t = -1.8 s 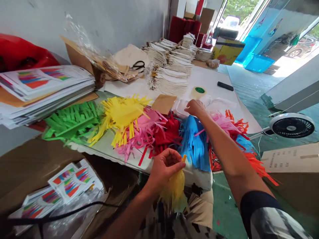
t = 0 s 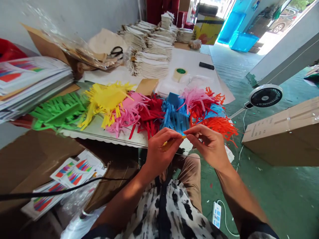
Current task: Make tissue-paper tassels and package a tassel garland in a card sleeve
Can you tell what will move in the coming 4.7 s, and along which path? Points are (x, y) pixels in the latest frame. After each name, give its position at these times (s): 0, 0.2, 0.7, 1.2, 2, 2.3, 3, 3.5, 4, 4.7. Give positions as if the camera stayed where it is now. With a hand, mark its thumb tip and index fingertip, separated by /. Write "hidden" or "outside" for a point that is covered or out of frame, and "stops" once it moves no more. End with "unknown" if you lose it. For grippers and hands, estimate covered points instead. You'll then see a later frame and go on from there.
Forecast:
yellow tissue-paper tassel: (169, 141) (170, 142) (171, 143) (173, 144) (174, 144) (174, 147) (177, 145) (175, 157) (168, 159) (190, 81)
left hand: (183, 138)/(183, 141) (185, 139)/(185, 142) (187, 139)/(186, 140) (188, 140)/(189, 140) (191, 142)/(191, 142) (194, 145)/(195, 143) (194, 144)/(187, 140) (184, 142)/(184, 149) (180, 141)/(182, 144) (155, 130)/(159, 131)
right hand: (187, 136)/(183, 134) (186, 137)/(186, 137) (193, 135)/(191, 133) (191, 136)/(189, 134) (190, 141)/(191, 139) (194, 138)/(193, 139) (196, 138)/(195, 140) (206, 129)/(201, 130) (178, 139)/(173, 137) (178, 102)/(173, 96)

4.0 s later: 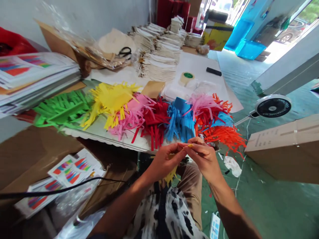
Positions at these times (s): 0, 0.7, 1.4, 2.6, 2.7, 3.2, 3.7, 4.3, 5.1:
yellow tissue-paper tassel: (172, 169) (200, 87) (191, 99) stops
yellow fringed tissue sheet / tassel: (112, 100) (112, 100) (114, 96) (178, 152) (196, 171) (188, 171) (184, 152) stops
left hand: (187, 153)/(189, 155) (160, 137)/(164, 138) (114, 117)/(101, 108) (194, 173)/(189, 173) (197, 190)/(188, 186) (180, 155)/(183, 136) (184, 168)/(193, 153) (175, 154)/(178, 152) (177, 144)/(173, 147)
right hand: (185, 149)/(180, 147) (185, 108)/(180, 101) (113, 78)/(113, 80) (195, 183)/(196, 137) (210, 196)/(189, 145) (206, 158)/(210, 156) (197, 150)/(197, 141) (198, 160)/(195, 160) (195, 152)/(199, 158)

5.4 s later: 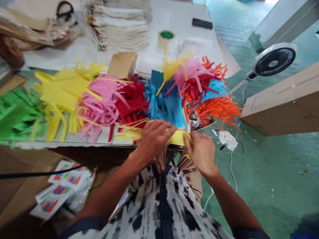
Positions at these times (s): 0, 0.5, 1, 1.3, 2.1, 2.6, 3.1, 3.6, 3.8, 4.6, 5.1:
yellow fringed tissue sheet / tassel: (175, 137) (177, 139) (171, 138) (174, 138) (174, 141) (174, 140) (173, 140) (180, 141) (175, 141) (176, 144) (173, 145)
left hand: (170, 133)/(173, 130) (177, 160)/(183, 145) (155, 146)/(157, 144) (168, 154)/(171, 146) (167, 147)/(169, 146) (162, 138)/(159, 140) (163, 138)/(166, 131) (167, 147)/(174, 143) (166, 148)/(174, 145) (170, 150)/(171, 147) (165, 146)/(163, 146)
right hand: (184, 135)/(189, 140) (222, 153)/(218, 138) (186, 152)/(184, 142) (184, 150)/(183, 145) (183, 150)/(182, 145) (186, 138)/(190, 141) (186, 138)/(189, 136) (210, 153)/(204, 148) (184, 155)/(179, 143) (184, 152)/(181, 145) (184, 148)/(184, 147)

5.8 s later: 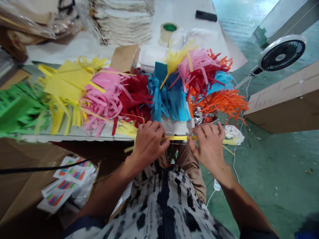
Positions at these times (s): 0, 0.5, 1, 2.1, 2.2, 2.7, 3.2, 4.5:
left hand: (168, 136)/(164, 136) (167, 144)/(175, 141) (173, 143)/(171, 143) (174, 144)/(177, 143) (174, 146)/(177, 144) (174, 143)/(171, 143) (170, 141)/(165, 139) (169, 148)/(177, 146)
right hand: (189, 137)/(189, 134) (203, 148)/(196, 139) (187, 144)/(183, 143) (190, 146)/(186, 144) (190, 146)/(185, 144) (189, 143)/(189, 142) (190, 141)/(189, 141) (182, 148)/(176, 146)

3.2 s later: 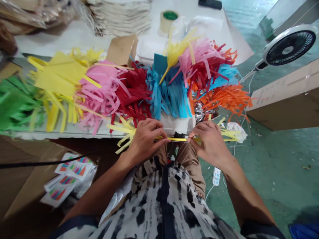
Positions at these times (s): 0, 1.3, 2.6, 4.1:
yellow fringed tissue sheet / tassel: (178, 139) (176, 144) (101, 176) (81, 147)
left hand: (170, 138)/(165, 137) (170, 146)/(177, 144) (147, 120)/(149, 126) (116, 108)/(122, 112)
right hand: (191, 139)/(190, 139) (182, 146)/(176, 143) (139, 99)/(150, 107) (130, 49)/(135, 56)

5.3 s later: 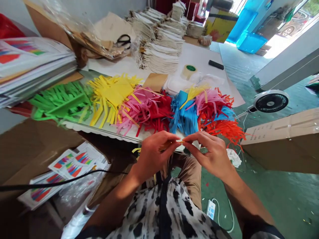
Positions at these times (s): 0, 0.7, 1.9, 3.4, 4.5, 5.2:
yellow fringed tissue sheet / tassel: (162, 151) (169, 145) (186, 91) stops
green fringed tissue sheet: (63, 102) (63, 102) (63, 102) (80, 105) (93, 99) (95, 89)
left hand: (180, 144)/(179, 141) (185, 143)/(183, 140) (108, 117)/(114, 120) (83, 105)/(84, 103) (80, 96)/(72, 80) (82, 105)/(86, 98)
right hand: (185, 144)/(184, 143) (185, 140)/(184, 143) (156, 110)/(158, 112) (205, 152)/(203, 146) (99, 89)/(94, 82) (91, 71)/(90, 73)

